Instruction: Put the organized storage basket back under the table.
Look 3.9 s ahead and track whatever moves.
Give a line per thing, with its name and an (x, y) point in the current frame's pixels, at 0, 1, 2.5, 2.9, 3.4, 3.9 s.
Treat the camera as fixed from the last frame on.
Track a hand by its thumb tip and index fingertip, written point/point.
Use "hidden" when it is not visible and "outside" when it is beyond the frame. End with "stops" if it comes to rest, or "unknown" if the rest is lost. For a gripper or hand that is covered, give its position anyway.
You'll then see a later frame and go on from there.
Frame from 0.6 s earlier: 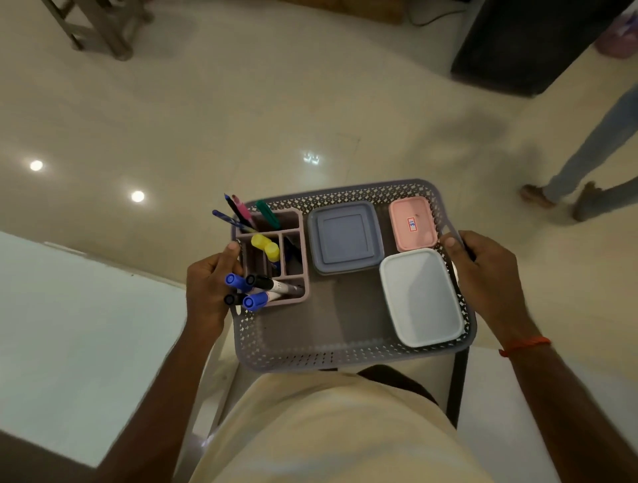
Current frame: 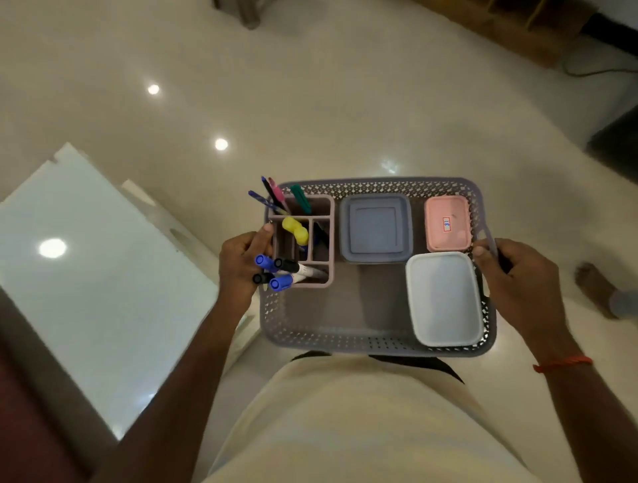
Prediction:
gray perforated storage basket with containers and pen holder: (377, 267) (291, 145) (197, 86) (176, 109) (175, 138) (215, 198)
left hand: (266, 225)/(262, 256) (199, 198)/(218, 209) (173, 175)/(203, 163) (174, 194)/(199, 176) (196, 200)/(207, 184) (228, 240)/(237, 241)
right hand: (482, 244)/(475, 248) (331, 75)/(334, 88) (180, 34)/(185, 39) (156, 62)/(155, 65) (164, 97)/(139, 107) (206, 164)/(180, 179)

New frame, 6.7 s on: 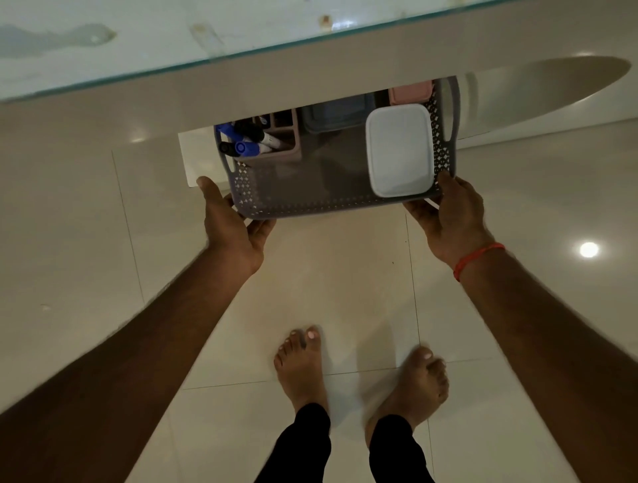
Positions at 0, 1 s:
left hand: (201, 168)/(241, 180) (230, 132)/(245, 126)
right hand: (435, 175)/(430, 172) (429, 85)/(430, 76)

